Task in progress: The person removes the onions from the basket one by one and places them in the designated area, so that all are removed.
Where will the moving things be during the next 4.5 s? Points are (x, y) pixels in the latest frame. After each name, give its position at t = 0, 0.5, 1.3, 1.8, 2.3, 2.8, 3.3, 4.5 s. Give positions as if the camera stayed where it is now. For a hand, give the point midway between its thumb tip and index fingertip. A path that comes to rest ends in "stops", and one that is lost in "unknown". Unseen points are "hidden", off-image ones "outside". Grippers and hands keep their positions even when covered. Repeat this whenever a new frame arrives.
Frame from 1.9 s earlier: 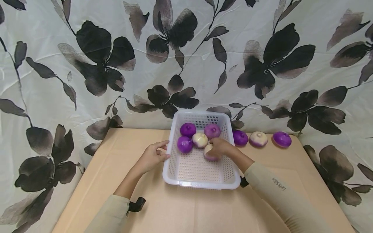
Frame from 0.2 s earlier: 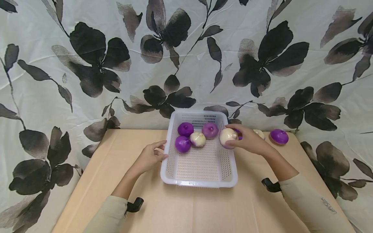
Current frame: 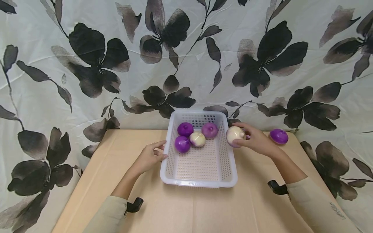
cream-white onion with purple base: (235, 136) (247, 142) (242, 154) stops
right hand: (233, 133) (245, 140) (240, 151) (239, 152) (240, 152) (242, 140) (220, 126) (181, 139)

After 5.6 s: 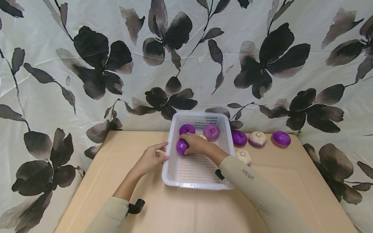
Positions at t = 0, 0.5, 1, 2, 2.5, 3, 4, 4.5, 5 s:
deep purple onion: (183, 147) (183, 149) (183, 148) (200, 133) (224, 132) (247, 140) (266, 155) stops
right hand: (180, 147) (179, 150) (179, 149) (195, 134) (220, 132) (243, 139) (265, 152) stops

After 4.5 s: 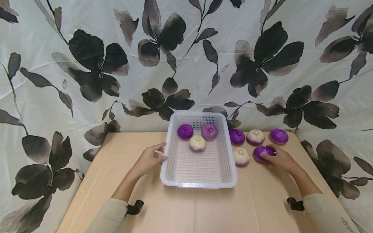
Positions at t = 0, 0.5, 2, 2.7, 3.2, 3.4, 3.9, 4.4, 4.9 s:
right hand: (265, 151) (264, 152) (264, 153) (252, 133) (225, 124) (217, 121) (197, 120) (192, 129) (191, 136)

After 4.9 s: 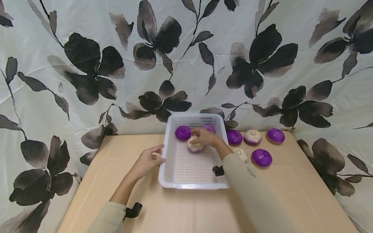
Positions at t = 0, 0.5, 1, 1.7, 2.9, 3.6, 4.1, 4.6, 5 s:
cream-white onion with purple base: (195, 144) (195, 144) (194, 144) (194, 147) (206, 132) (242, 126) (272, 134) (286, 148) (287, 154)
right hand: (189, 137) (190, 141) (190, 144) (189, 147) (199, 131) (237, 124) (270, 131) (286, 145) (288, 151)

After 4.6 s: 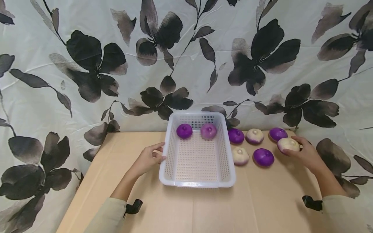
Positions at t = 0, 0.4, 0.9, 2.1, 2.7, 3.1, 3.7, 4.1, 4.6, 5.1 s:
cream-white onion with purple base: (288, 146) (289, 153) stops
right hand: (289, 143) (291, 149) (291, 149) (293, 147) (289, 132) (264, 120) (229, 112) (212, 113) (204, 112) (206, 116)

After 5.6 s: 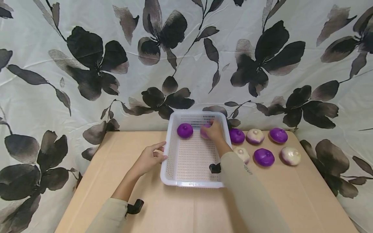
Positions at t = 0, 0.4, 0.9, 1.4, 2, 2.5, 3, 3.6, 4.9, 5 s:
light pinkish-purple onion: (207, 131) (205, 132) (205, 132) (204, 126) (208, 115) (214, 112) (231, 125) (250, 141) (248, 180) (247, 180)
right hand: (206, 124) (204, 128) (203, 129) (201, 124) (204, 113) (210, 110) (227, 123) (246, 140) (245, 181) (245, 181)

